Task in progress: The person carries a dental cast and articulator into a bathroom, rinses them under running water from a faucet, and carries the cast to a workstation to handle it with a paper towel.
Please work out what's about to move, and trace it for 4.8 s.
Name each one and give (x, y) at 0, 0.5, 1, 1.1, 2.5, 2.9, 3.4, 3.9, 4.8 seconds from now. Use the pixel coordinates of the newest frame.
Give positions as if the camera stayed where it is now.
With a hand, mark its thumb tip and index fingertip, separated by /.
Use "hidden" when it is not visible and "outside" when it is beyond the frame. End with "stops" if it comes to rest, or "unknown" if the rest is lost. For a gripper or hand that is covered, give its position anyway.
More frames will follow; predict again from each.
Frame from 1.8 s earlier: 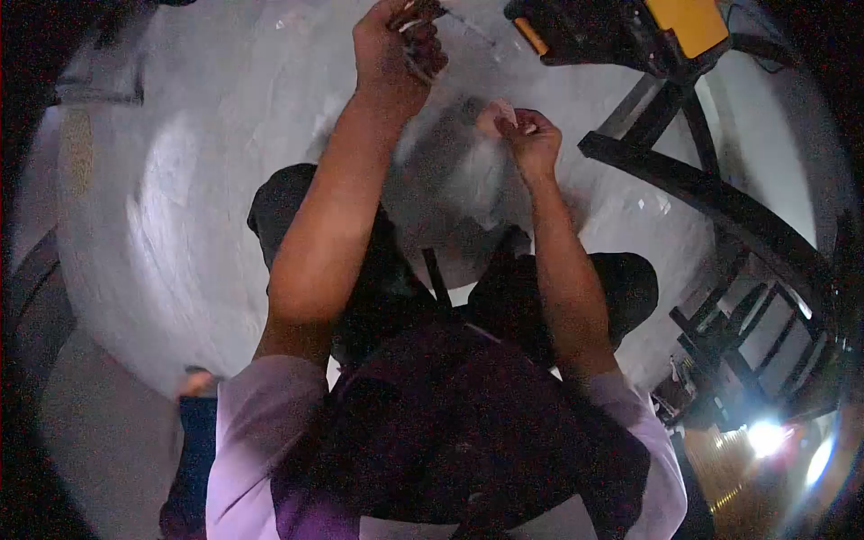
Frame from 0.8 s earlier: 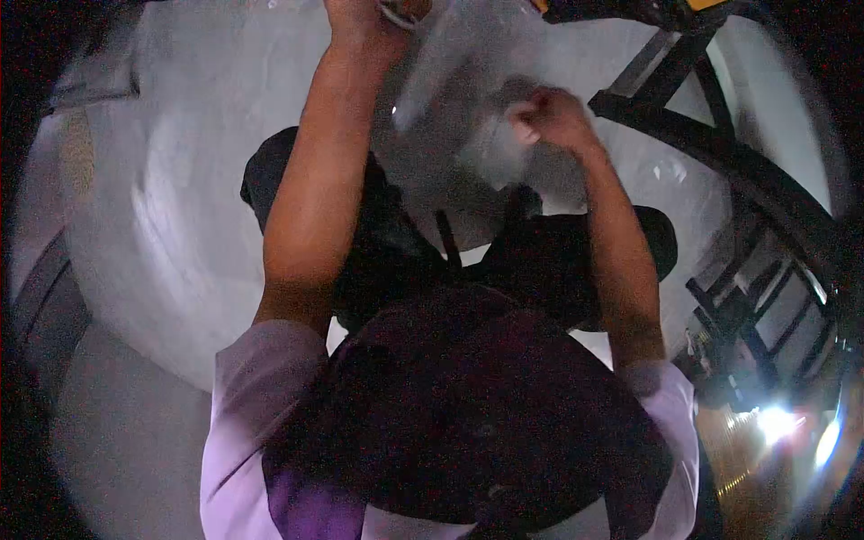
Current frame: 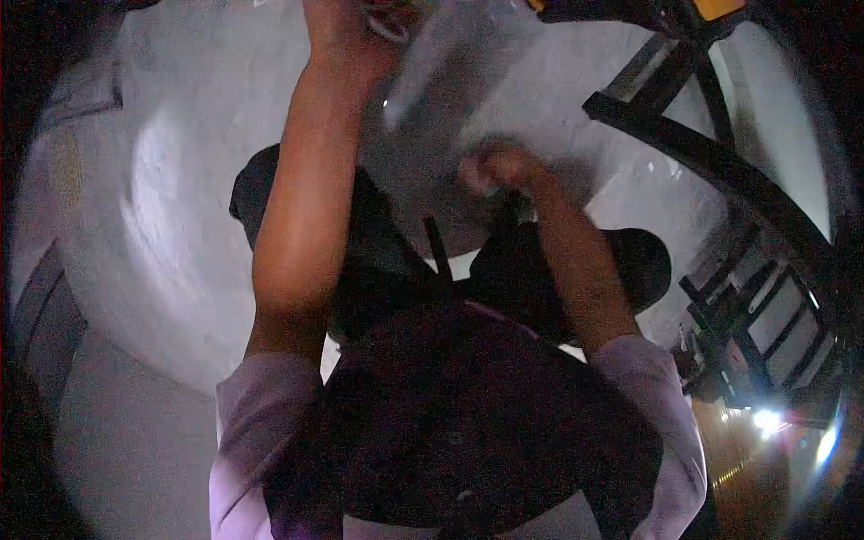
pink dental cast: (474, 173) (570, 79) (568, 222) (606, 253) hidden outside outside outside (109, 516)
metal dental articulator: (387, 20) outside (415, 234) (451, 335) outside outside outside outside (122, 508)
left hand: outside outside (412, 226)/(452, 174) (433, 352)/(487, 252) outside outside outside outside (122, 508)/(119, 507)
right hand: (490, 139)/(490, 136) (576, 81)/(573, 64) (581, 192)/(561, 171) (611, 239)/(582, 214) unknown

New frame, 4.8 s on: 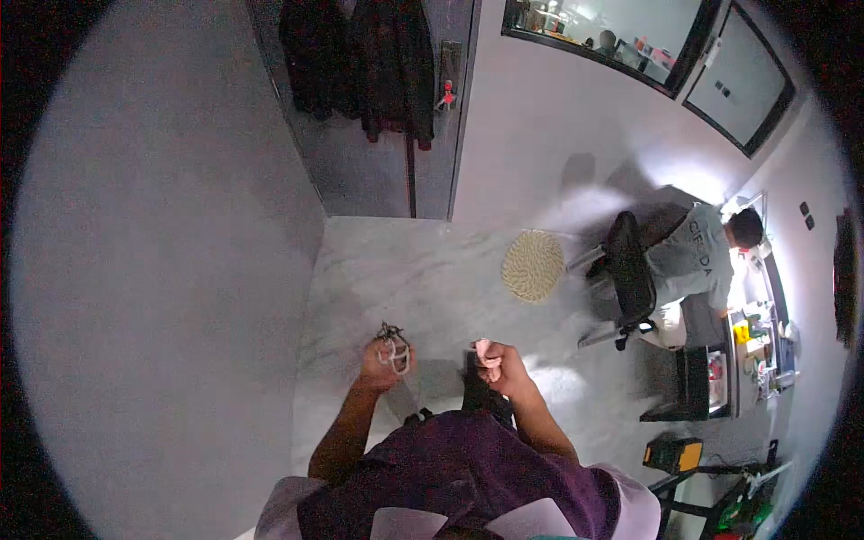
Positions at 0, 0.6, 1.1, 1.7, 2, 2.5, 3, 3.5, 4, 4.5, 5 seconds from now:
pink dental cast: (486, 356) (505, 185) (480, 105) (457, 74) (449, 82) (481, 88) (475, 85) (482, 82) (470, 123) (450, 128) (464, 126)
metal dental articulator: (393, 346) (435, 234) (430, 185) (443, 148) (446, 152) (484, 144) (477, 137) (455, 149) (431, 163) (436, 182) (444, 177)
dark gray door: (371, 101) (371, 101) (371, 101) (366, 80) (362, 70) (357, 60) (351, 95) (362, 119) (369, 152) (382, 180) (394, 144)
left hand: (384, 343)/(400, 343) (428, 227)/(433, 227) (430, 179)/(435, 183) (453, 152)/(453, 152) (459, 151)/(453, 154) (470, 137)/(476, 137) (464, 129)/(470, 130) (451, 127)/(454, 129) (437, 166)/(440, 169) (427, 186)/(430, 189) (442, 178)/(441, 179)
right hand: (488, 352)/(474, 346) (503, 182)/(504, 184) (482, 102)/(472, 96) (458, 71)/(453, 72) (451, 80)/(447, 80) (485, 87)/(475, 86) (477, 83)/(466, 83) (483, 80)/(474, 82) (475, 121)/(468, 127) (454, 127)/(455, 132) (467, 123)/(471, 131)

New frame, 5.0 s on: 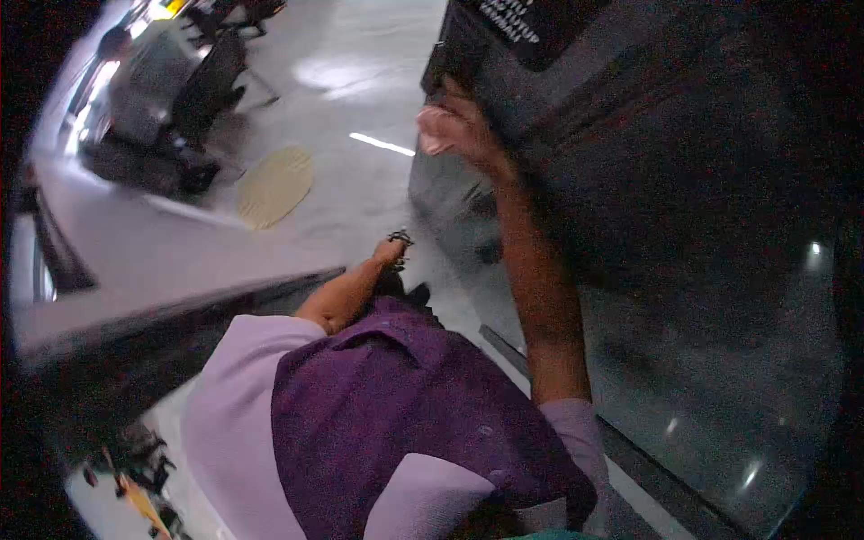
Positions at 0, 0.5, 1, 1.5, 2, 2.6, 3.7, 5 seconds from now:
pink dental cast: (433, 131) (420, 169) (416, 304) (351, 399) (362, 396) (447, 515) hidden hidden
metal dental articulator: (400, 247) (399, 294) (367, 391) (353, 444) (343, 462) (332, 468) outside outside
dark gray door: (567, 121) (540, 181) (586, 347) (479, 410) (475, 397) (444, 420) (444, 420) hidden
left hand: (405, 241)/(404, 247) (400, 292)/(401, 290) (372, 392)/(374, 383) (347, 444)/(354, 441) (339, 462)/(345, 454) (337, 470)/(341, 463) outside outside
right hand: (429, 129)/(419, 123) (423, 156)/(408, 127) (424, 312)/(387, 260) (356, 402)/(331, 384) (369, 406)/(342, 378) (439, 516)/(441, 506) unknown

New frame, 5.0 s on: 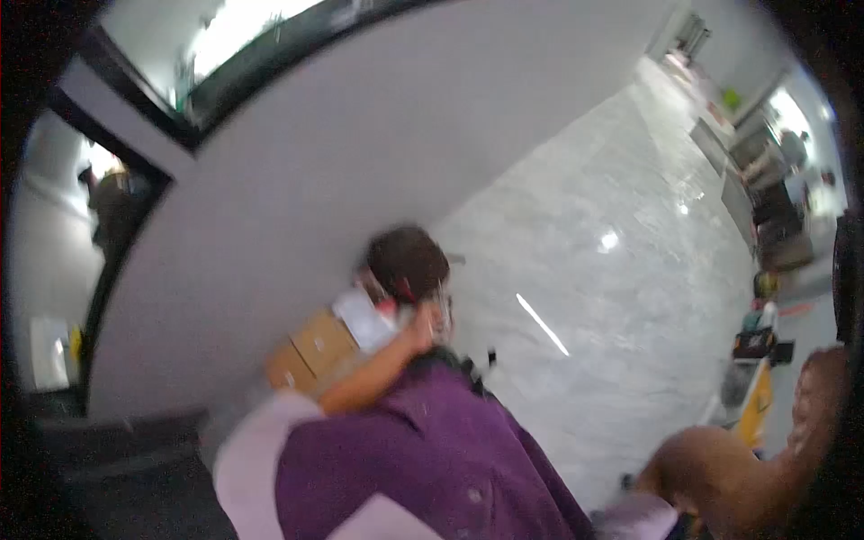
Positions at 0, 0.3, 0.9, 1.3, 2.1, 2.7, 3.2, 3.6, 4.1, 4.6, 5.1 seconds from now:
pink dental cast: (807, 398) (709, 142) (667, 176) (687, 116) (701, 95) (709, 81) (718, 74) (722, 73) (725, 72) (728, 77) (734, 82)
metal dental articulator: (440, 315) (500, 243) (607, 115) (645, 109) (696, 88) (706, 78) (719, 72) (722, 70) (725, 70) (729, 77) (733, 80)
left hand: (439, 309)/(446, 311) (503, 242)/(506, 243) (608, 115)/(607, 117) (646, 109)/(648, 112) (697, 89)/(697, 90) (707, 78)/(708, 80) (719, 72)/(720, 72) (722, 67)/(721, 68) (722, 66)/(726, 70) (730, 42)/(730, 40) (737, 50)/(738, 47)

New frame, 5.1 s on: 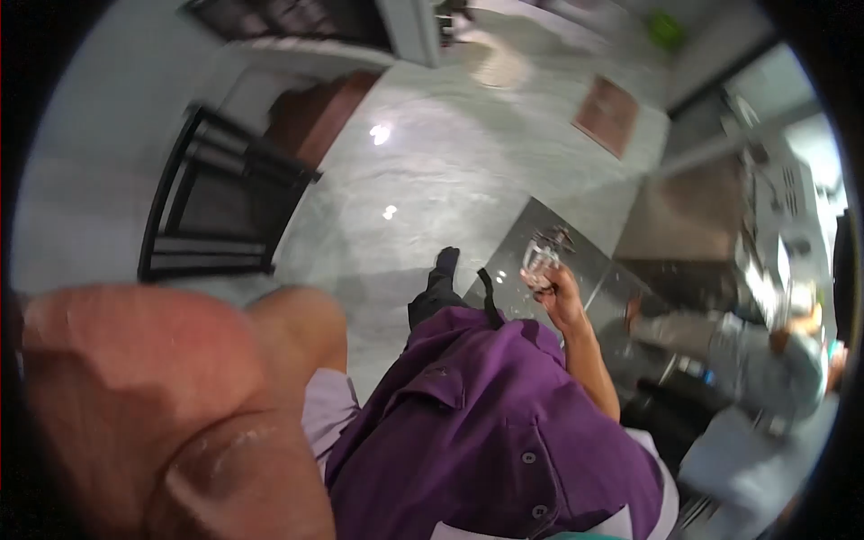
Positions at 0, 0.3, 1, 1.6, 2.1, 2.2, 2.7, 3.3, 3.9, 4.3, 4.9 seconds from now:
pink dental cast: (537, 279) (539, 308) (491, 355) (504, 335) (489, 343) (483, 353) (369, 393) (256, 418) (183, 370) (188, 365) (192, 359)
metal dental articulator: (547, 251) (537, 283) (468, 345) (439, 348) (431, 374) (420, 388) (327, 419) (244, 441) (179, 391) (164, 369) (175, 359)
left hand: (223, 465)/(160, 472) (400, 535)/outside (472, 351)/(476, 323) (416, 347)/(463, 339) (414, 380)/(442, 355) (408, 393)/(427, 365) (326, 418)/(330, 403) (246, 442)/(240, 430) (178, 396)/(180, 374) (165, 372)/(167, 355) (176, 360)/(179, 346)
right hand: (546, 262)/(534, 258) (545, 292)/(533, 295) (479, 367)/(480, 359) (508, 331)/(495, 325) (492, 339)/(481, 336) (486, 349)/(473, 346) (370, 389)/(361, 387) (251, 413)/(251, 418) (181, 371)/(176, 362) (187, 365)/(183, 353) (192, 358)/(187, 349)

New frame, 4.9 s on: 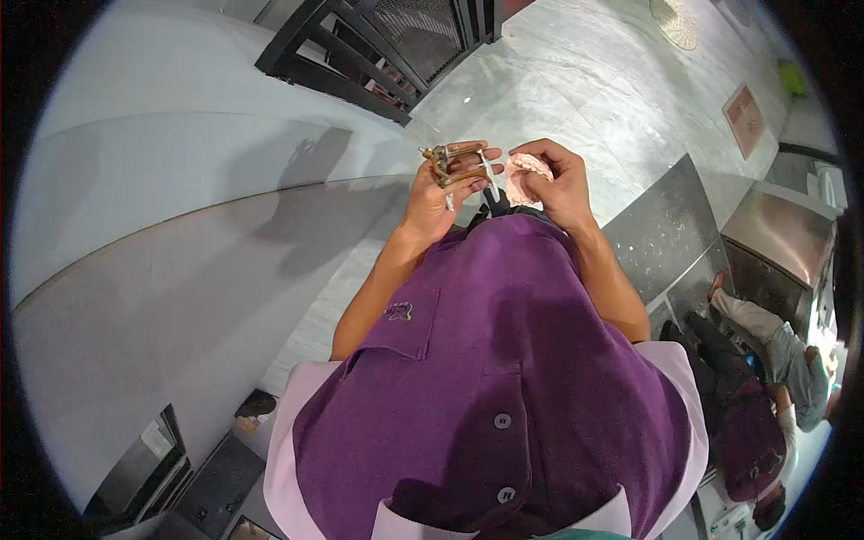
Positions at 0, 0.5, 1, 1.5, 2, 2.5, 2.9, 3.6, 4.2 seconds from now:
pink dental cast: (527, 180) (520, 156) (512, 154) (505, 152) (528, 141) (564, 151) (565, 151) (557, 160) (566, 164)
metal dental articulator: (458, 170) (455, 172) (450, 174) (453, 173) (458, 165) (502, 182) stops
left hand: (475, 172)/(483, 145) (466, 165)/(480, 152) (457, 173)/(469, 153) (455, 177)/(469, 150) (463, 172)/(490, 143) (517, 182)/(533, 157) (514, 182)/(530, 160) (493, 187)/(511, 152) (495, 185)/(510, 156)
right hand: (527, 176)/(515, 156) (517, 155)/(510, 134) (507, 153)/(514, 124) (504, 151)/(515, 136) (527, 129)/(528, 129) (579, 133)/(571, 135) (611, 117)/(567, 132) (553, 166)/(569, 145) (558, 159)/(584, 141)

